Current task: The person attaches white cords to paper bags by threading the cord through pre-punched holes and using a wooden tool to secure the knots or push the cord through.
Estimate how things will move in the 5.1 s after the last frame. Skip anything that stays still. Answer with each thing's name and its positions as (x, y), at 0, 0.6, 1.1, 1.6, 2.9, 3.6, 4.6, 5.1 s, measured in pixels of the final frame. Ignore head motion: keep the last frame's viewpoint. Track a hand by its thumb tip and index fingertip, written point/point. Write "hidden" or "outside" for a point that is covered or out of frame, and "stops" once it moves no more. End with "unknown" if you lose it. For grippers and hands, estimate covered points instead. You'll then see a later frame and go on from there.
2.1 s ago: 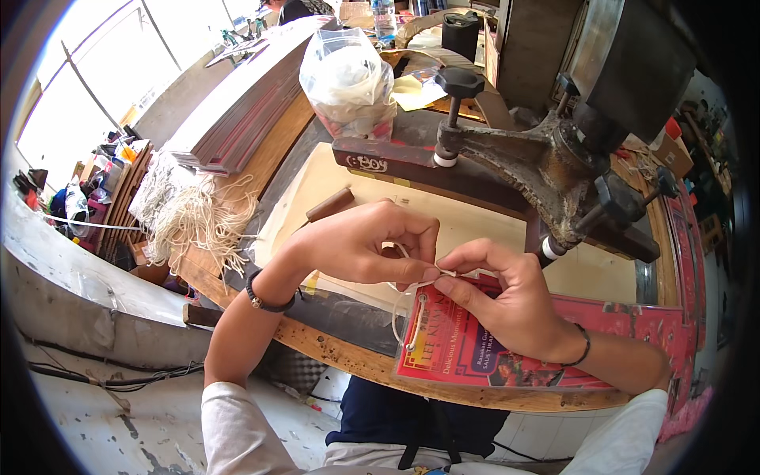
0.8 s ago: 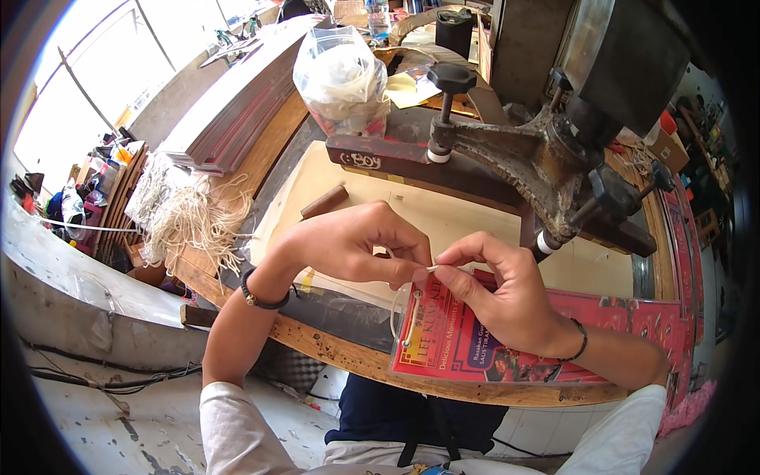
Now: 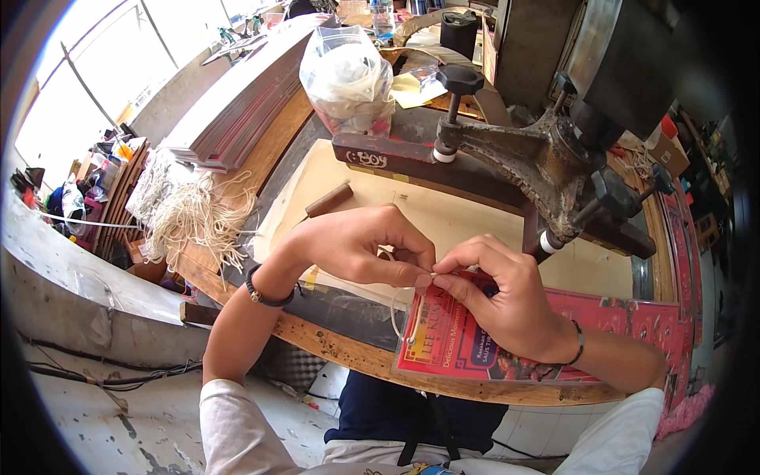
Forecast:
white cord: (393, 309) (440, 283) (431, 322) (428, 271) (418, 279) (430, 268) (431, 281) (421, 298)
left hand: (421, 286)/(412, 285) (434, 295)/(437, 302) (423, 335)/(430, 344) (403, 283)/(407, 279) (418, 264)/(413, 258) (424, 274)/(427, 261) (424, 274)/(418, 248) (420, 276)/(425, 264)
right hand: (444, 280)/(443, 268) (468, 266)/(475, 253) (448, 312)/(455, 300) (454, 264)/(461, 253) (440, 285)/(433, 268) (442, 274)/(435, 257) (446, 273)/(446, 265) (442, 284)/(438, 272)

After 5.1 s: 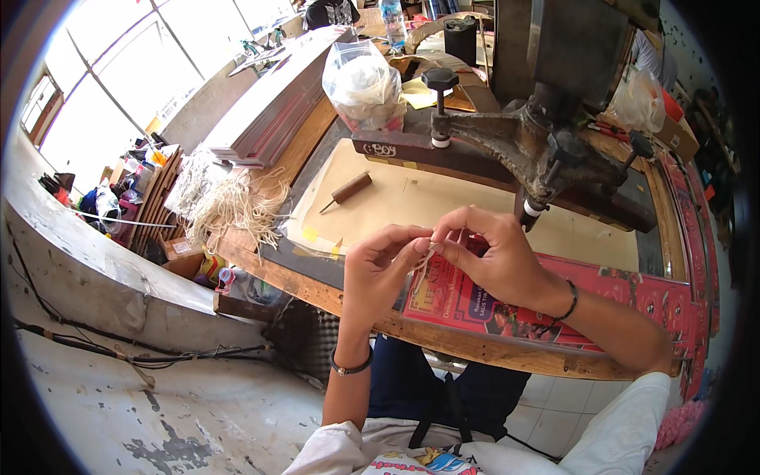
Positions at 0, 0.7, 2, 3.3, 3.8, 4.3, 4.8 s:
white cord: (424, 259) (422, 262) (419, 260) (424, 269) (431, 265) (419, 274) hidden
red printed bag: (522, 311) (522, 311) (522, 311) (522, 311) (517, 313) (538, 305) hidden
left hand: (423, 241)/(428, 232) (419, 237)/(417, 231) (414, 235)/(413, 220) (422, 235)/(416, 245) (417, 229)/(418, 247) (402, 238)/(409, 247) (408, 275)/(404, 256)
right hand: (440, 245)/(437, 236) (429, 256)/(434, 239) (425, 273)/(432, 258) (439, 250)/(443, 235) (481, 348)/(464, 268) (581, 361)/(600, 283) unknown

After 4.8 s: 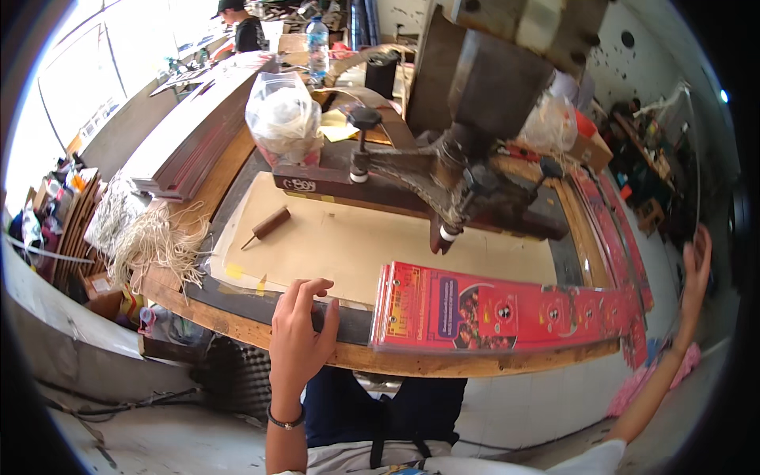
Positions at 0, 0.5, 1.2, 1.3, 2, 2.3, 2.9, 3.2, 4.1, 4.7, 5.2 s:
wooden-handled awl: (270, 224) (270, 224) (270, 224) (270, 224) (270, 224) (270, 224) (238, 174) (217, 165) (226, 163) stops
red printed bag: (693, 190) (610, 223) (581, 220) stops
left hand: (331, 304)/(325, 286) (328, 303)/(325, 289) (339, 299)/(335, 288) (328, 301)/(324, 291) (372, 336)/(346, 297) (349, 318)/(327, 286) (241, 179)/(236, 175) (223, 167)/(213, 163) (235, 174)/(224, 159) stops
right hand: (687, 247)/(697, 225) (614, 252)/(622, 240) (608, 256)/(604, 243) (494, 340)/(502, 311) (341, 209)/(328, 256) (332, 224)/(324, 262) (313, 300)/(318, 296) (317, 312)/(322, 308) stops

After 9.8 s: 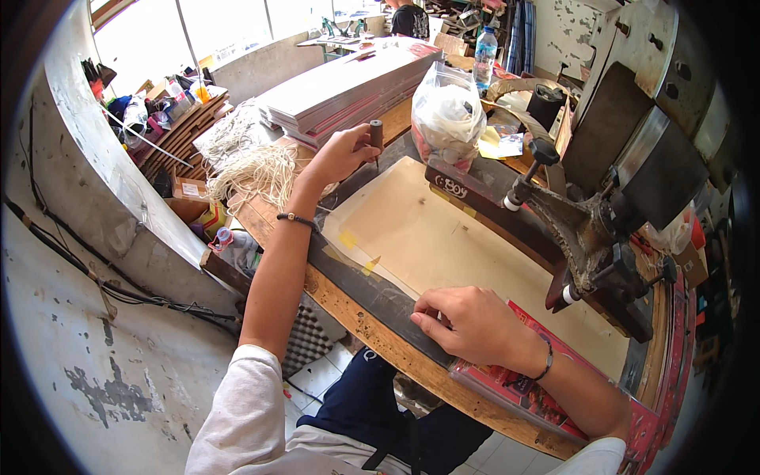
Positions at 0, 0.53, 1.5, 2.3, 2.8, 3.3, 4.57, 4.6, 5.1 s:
wooden-handled awl: (376, 137) (377, 136) (377, 136) (373, 128) (446, 251) (451, 253) (470, 276) stops
white cord: hidden hidden hidden hidden hidden hidden (310, 183) (310, 183) (315, 117)
left hand: (376, 151)/(375, 141) (376, 150)/(378, 141) (379, 151)/(375, 144) (380, 141)/(372, 128) (414, 254)/(426, 250) (439, 194)/(418, 213) (319, 189)/(313, 184) (318, 184)/(314, 180) (314, 135)/(317, 129)
right hand: (420, 318)/(425, 313) (420, 318)/(425, 314) (421, 318)/(426, 313) (421, 317)/(426, 312) (436, 278)/(444, 261) (458, 263)/(463, 248) (428, 332)/(427, 338) (428, 330)/(427, 336) (450, 271)/(437, 263)

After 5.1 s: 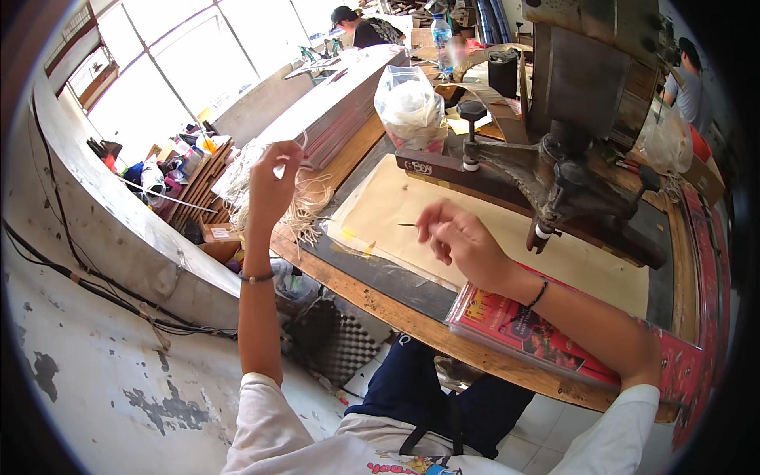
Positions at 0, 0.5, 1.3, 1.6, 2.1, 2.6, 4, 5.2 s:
white cord: (299, 145) (373, 234) (446, 247) (485, 188) (557, 279) (591, 236) (552, 255) (497, 282)
left hand: (302, 158)/(303, 153) (357, 230)/(361, 210) (425, 175)/(424, 166) (428, 179)/(434, 172) (277, 216)/(268, 214) (266, 221)/(258, 218) (491, 294)/(486, 250) (465, 303)/(486, 275)
right hand: (429, 236)/(418, 233) (425, 227)/(420, 218) (440, 188)/(435, 167) (479, 208)/(481, 174) (511, 161)/(503, 163) (567, 92)/(532, 60) (546, 245)/(544, 227) (495, 287)/(494, 273)

